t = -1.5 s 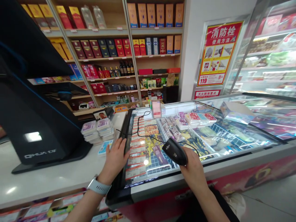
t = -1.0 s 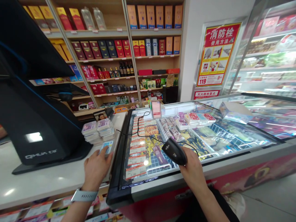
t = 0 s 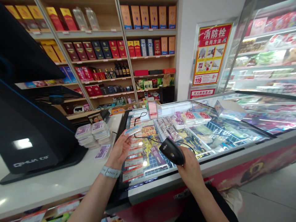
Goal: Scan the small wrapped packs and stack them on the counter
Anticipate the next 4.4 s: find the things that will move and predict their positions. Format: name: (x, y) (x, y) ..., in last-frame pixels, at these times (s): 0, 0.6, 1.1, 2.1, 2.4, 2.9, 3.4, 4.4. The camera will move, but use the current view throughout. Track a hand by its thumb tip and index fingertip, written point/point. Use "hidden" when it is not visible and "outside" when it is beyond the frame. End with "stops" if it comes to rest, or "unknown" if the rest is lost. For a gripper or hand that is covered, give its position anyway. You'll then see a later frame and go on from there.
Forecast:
black barcode scanner: (172, 152) (172, 151) (170, 147) (158, 132) (159, 135) stops
blue and white wrapped pack: (133, 131) (143, 133) (144, 128) (138, 125) (142, 124) stops
left hand: (128, 135)/(127, 131) (138, 129)/(142, 128) (147, 133)/(145, 129) (138, 128)/(136, 126) (142, 129)/(139, 127) stops
right hand: (181, 159)/(176, 149) (180, 159)/(176, 148) (178, 154)/(175, 144) (163, 137)/(161, 131) (166, 140)/(162, 134) stops

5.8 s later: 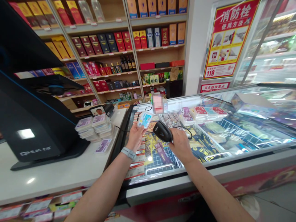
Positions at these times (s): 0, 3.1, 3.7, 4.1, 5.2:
black barcode scanner: (163, 132) (169, 127) stops
blue and white wrapped pack: (145, 120) (188, 116) stops
purple and white wrapped pack: (104, 146) (104, 146) (104, 146) (107, 144) (132, 117)
right hand: (172, 138)/(167, 133) (173, 134)/(175, 125) (172, 135)/(173, 128) stops

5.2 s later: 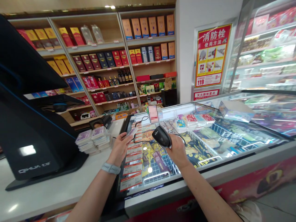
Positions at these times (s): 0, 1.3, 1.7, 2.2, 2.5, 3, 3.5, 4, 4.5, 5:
purple and white wrapped pack: (129, 128) (143, 135) (142, 134) (137, 137) (138, 132) stops
left hand: (132, 137)/(127, 134) (145, 140)/(137, 130) (141, 136)/(140, 136) (139, 140)/(138, 134) (141, 136)/(138, 133) (138, 134)/(137, 130) stops

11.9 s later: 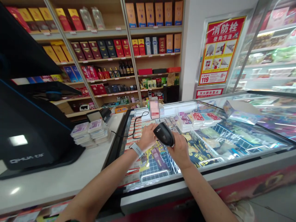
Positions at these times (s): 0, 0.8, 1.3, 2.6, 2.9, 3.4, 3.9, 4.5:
purple and white wrapped pack: (96, 125) (95, 124) (115, 125) (137, 132) (140, 133) (140, 133) (143, 135) (143, 137)
left hand: (156, 133)/(158, 126) (103, 130)/(103, 124) (109, 124)/(110, 119) (135, 125)/(137, 127) (138, 126)/(137, 128) (147, 135)/(135, 122) (148, 139)/(144, 128) (148, 143)/(142, 125)

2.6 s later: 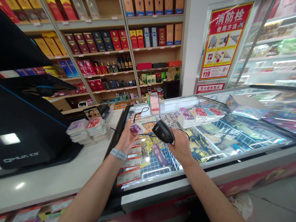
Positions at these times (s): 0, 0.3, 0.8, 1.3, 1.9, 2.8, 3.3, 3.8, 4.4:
purple and white wrapped pack: (137, 129) (139, 130) (139, 130) (143, 132) (144, 134) (137, 124) (138, 122) stops
left hand: (134, 122)/(136, 123) (138, 123)/(136, 124) (147, 132)/(134, 118) (148, 135)/(143, 124) (149, 140)/(142, 121) (135, 126)/(136, 126) (137, 127)/(135, 125) stops

